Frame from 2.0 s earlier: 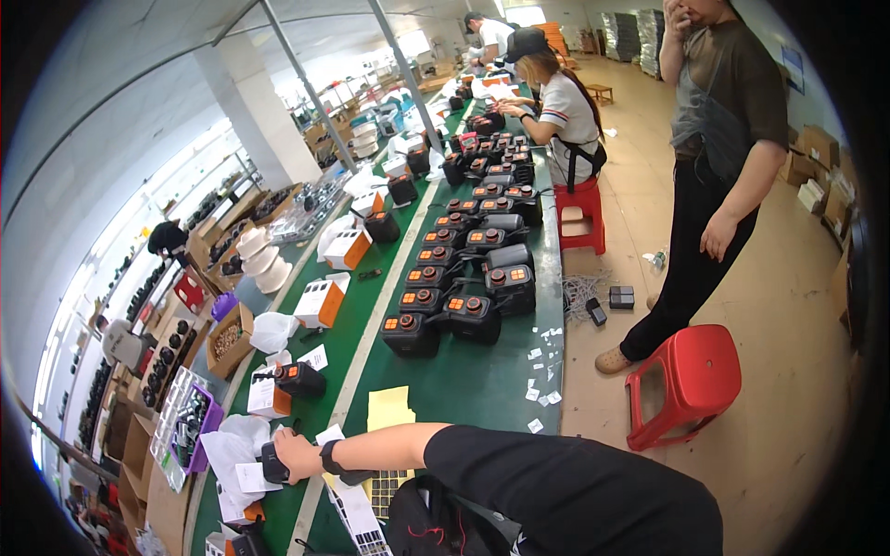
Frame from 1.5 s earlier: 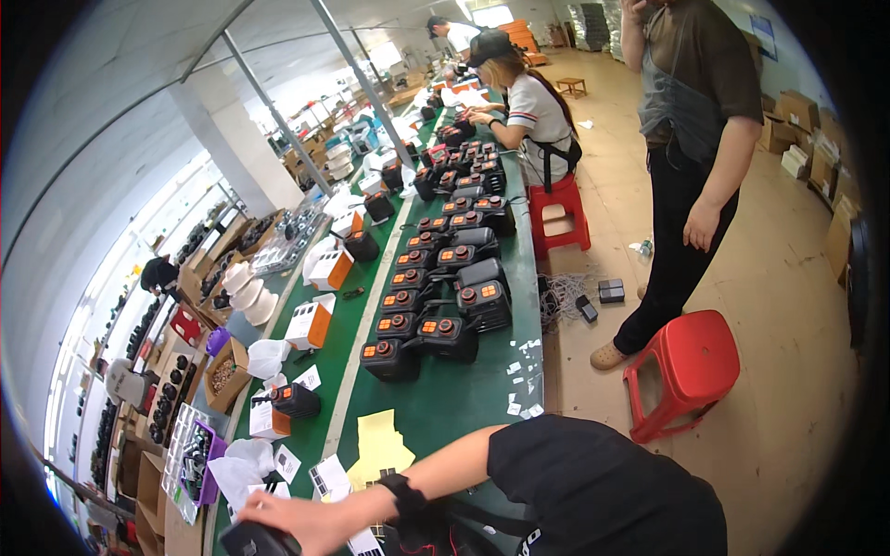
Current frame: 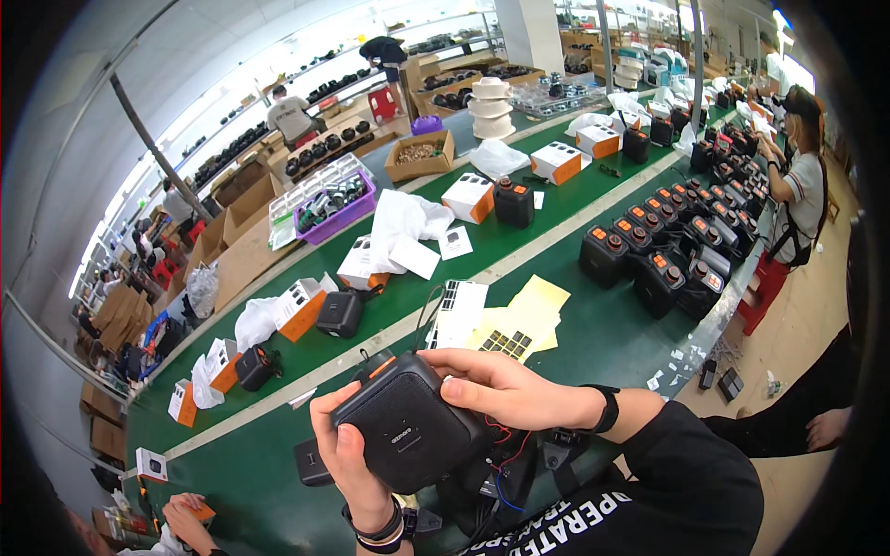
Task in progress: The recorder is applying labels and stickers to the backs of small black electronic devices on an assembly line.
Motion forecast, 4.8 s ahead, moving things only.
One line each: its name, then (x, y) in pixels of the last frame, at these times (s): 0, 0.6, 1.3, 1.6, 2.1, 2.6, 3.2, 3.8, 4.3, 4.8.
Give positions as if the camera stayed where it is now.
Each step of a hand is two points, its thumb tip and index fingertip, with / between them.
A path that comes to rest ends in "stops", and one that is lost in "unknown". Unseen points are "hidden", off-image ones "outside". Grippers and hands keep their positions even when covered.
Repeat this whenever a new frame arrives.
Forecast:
black speaker with orange controls: (407, 424) (404, 424) (401, 411) (400, 409) (397, 408) (399, 407) (377, 413) (366, 421) (362, 425) (350, 430)
left hand: (341, 423)/(351, 390) (333, 434)/(339, 395) (374, 449)/(341, 406) (370, 452)/(332, 408) (374, 448)/(331, 406) (375, 443)/(336, 406) (347, 449)/(321, 409) (327, 443)/(315, 407) (328, 431)/(328, 402) (317, 437)/(319, 408)
right hand: (443, 387)/(410, 362) (449, 390)/(442, 338) (442, 439)/(458, 434) (437, 434)/(453, 429) (436, 431)/(451, 429) (433, 432)/(452, 428) (412, 434)/(415, 429) (394, 440)/(382, 420) (387, 443)/(381, 430) (373, 446)/(362, 429)

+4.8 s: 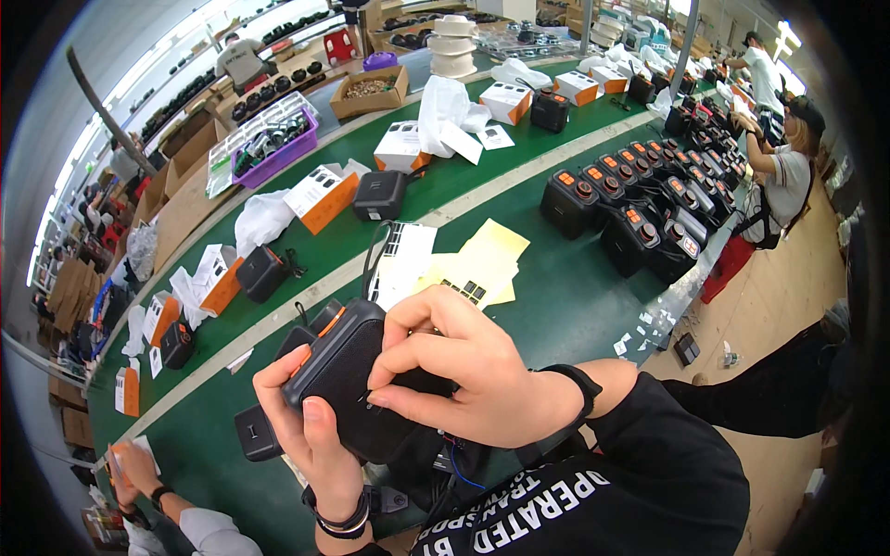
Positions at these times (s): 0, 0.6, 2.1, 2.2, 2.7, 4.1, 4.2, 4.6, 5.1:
black speaker with orange controls: (352, 379) (336, 377) (404, 148) (419, 157) (405, 175) stops
black speaker with orange controls: (380, 195) (380, 195) (380, 195) (380, 195) (401, 173) (286, 354) stops
black speaker with orange controls: (263, 272) (263, 272) (263, 272) (263, 272) (293, 252) (267, 444) (260, 442) (254, 424) (249, 417)
left hand: (305, 395)/(298, 353) (248, 372)/(291, 339) (224, 438)/(206, 374) (210, 426)/(203, 366) (291, 253)/(261, 218) (318, 483)/(220, 441) (301, 490)/(214, 440) (218, 442)/(208, 388) (206, 434)/(206, 383)
right hand: (387, 400)/(376, 374) (374, 276)/(331, 277) (434, 159)/(458, 139) (440, 164)/(466, 143) (380, 181)/(436, 158) (299, 462)/(289, 448) (298, 470)/(274, 444) (289, 473)/(250, 385) (294, 473)/(253, 380)

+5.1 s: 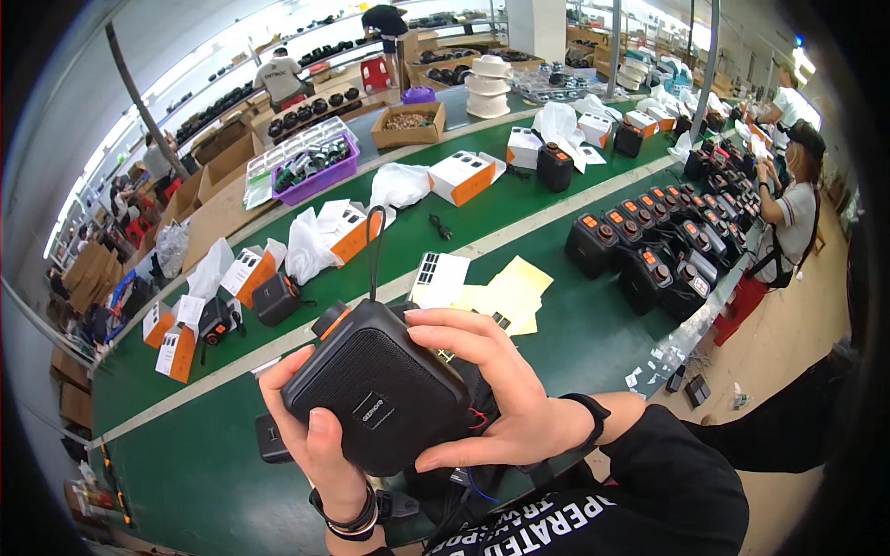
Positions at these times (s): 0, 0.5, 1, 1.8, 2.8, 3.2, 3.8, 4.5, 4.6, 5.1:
black speaker with orange controls: (375, 389) (395, 387) (417, 372) (397, 348) (478, 250) (426, 200) (487, 175) stops
black speaker with orange controls: (275, 299) (275, 299) (275, 299) (275, 299) (275, 299) (275, 299) (350, 255) (326, 246) (331, 229) (356, 453)
left hand: (315, 407)/(299, 352) (328, 424)/(299, 361) (329, 417)/(308, 356) (320, 367)/(374, 344) (324, 410)/(343, 336) outside outside outside outside/(327, 555) (402, 504)/(250, 435)
right hand: (423, 460)/(420, 330) (439, 451)/(456, 422) (439, 443)/(466, 410) (414, 417)/(410, 298) (434, 297)/(434, 245) (442, 223)/(455, 193) (329, 269)/(362, 260) (330, 277)/(320, 232) (349, 279)/(335, 215) (428, 480)/(355, 351)

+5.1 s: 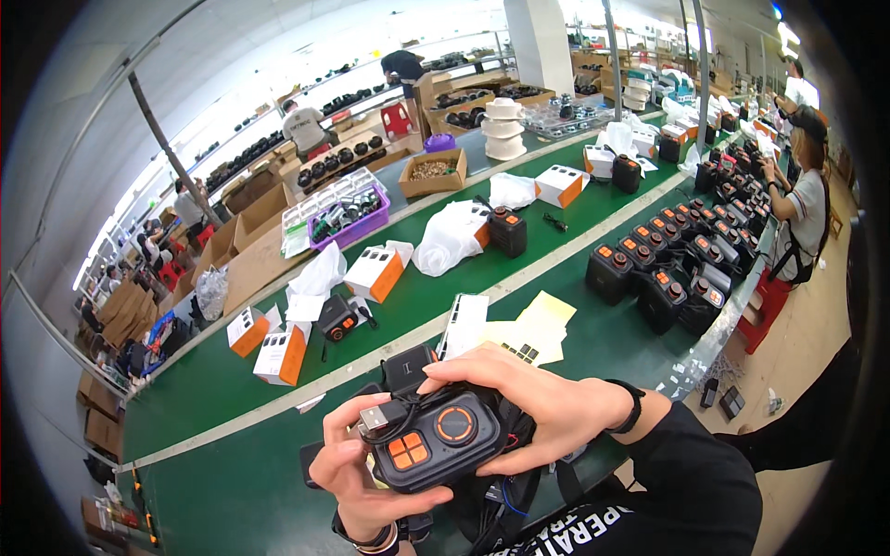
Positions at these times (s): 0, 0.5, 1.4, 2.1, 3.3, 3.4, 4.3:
black speaker with orange controls: (434, 438) (443, 424) (378, 406) (394, 395) (466, 409) (474, 402) (425, 392)
black USB cable: (389, 414) (413, 380) hidden hidden hidden hidden hidden
left hand: (461, 492)/(345, 436) (448, 476)/(388, 416) (317, 408)/(323, 383) (367, 424)/(338, 397) (362, 409)/(359, 388) (366, 403)/(368, 384) (388, 402)/(384, 379)
right hand: (482, 468)/(433, 366) (488, 453)/(457, 325) (497, 344)/(483, 323) (427, 442)/(429, 427) (437, 428)/(442, 419) (444, 420)/(445, 412) (445, 418)/(450, 406)

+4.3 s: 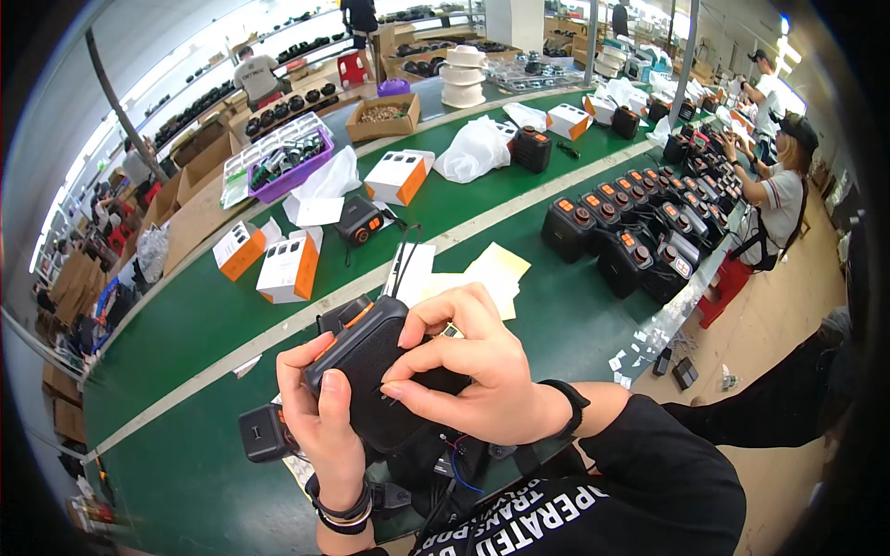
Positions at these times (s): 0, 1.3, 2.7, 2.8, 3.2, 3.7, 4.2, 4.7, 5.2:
black speaker with orange controls: (373, 373) (214, 374) (300, 377) (306, 378) (282, 379) (304, 355) (399, 205) (428, 193) (460, 191)
black speaker with orange controls: (359, 220) (393, 201) (453, 296) stops
left hand: (331, 370)/(326, 341) (186, 392)/(194, 361) (280, 378)/(298, 336) (275, 379)/(286, 336) (401, 465)/(267, 370) (250, 415)/(284, 352) (225, 419)/(203, 349) (237, 433)/(196, 363) (262, 382)/(226, 330)
right hand: (399, 389)/(404, 376) (383, 217)/(407, 192) (355, 430)/(343, 278) (360, 432)/(345, 279) (357, 441)/(322, 334) (385, 422)/(378, 266) (395, 205)/(417, 202) (423, 227)/(448, 194) (467, 323)/(444, 249)

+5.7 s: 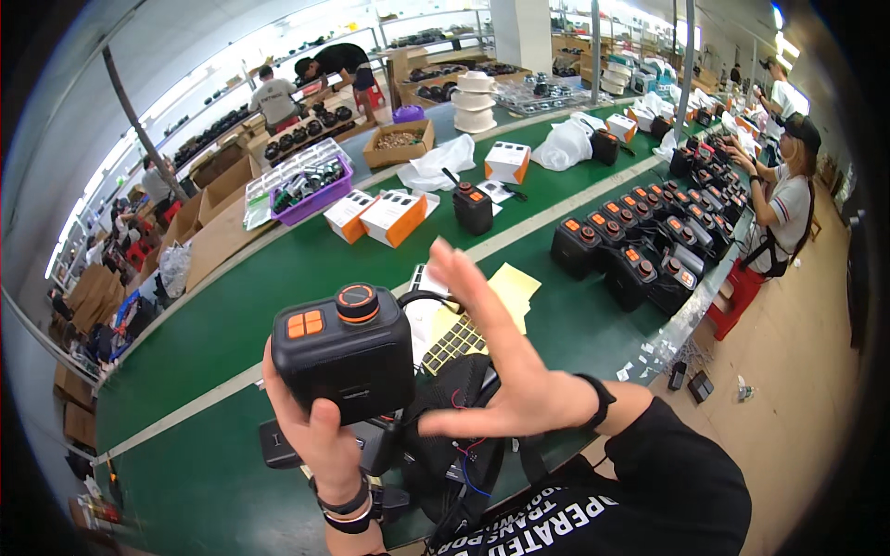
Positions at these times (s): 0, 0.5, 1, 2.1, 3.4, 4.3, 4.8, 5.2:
black speaker with orange controls: (368, 342) (368, 342) (368, 342) (368, 342) (368, 342) (368, 342) (360, 343) (358, 430)
black speaker with orange controls: (343, 354) (384, 393) (395, 385) (368, 358) (416, 226) (444, 220) stops
black USB cable: hidden hidden hidden hidden hidden (348, 263) (399, 239) (399, 239)
left hand: (331, 396)/(295, 330) (405, 473)/(335, 406) (352, 410)/(335, 368) (320, 364)/(367, 348) (197, 420)/(191, 369) (177, 452)/(162, 400) (204, 421)/(179, 377) (318, 427)/(343, 359)
right hand: (429, 419)/(458, 256) (435, 455)/(392, 337) (424, 383)/(397, 330) (399, 412)/(395, 302) (417, 240)/(437, 212) (349, 287)/(347, 257) (387, 363)/(351, 309) (418, 431)/(311, 373)

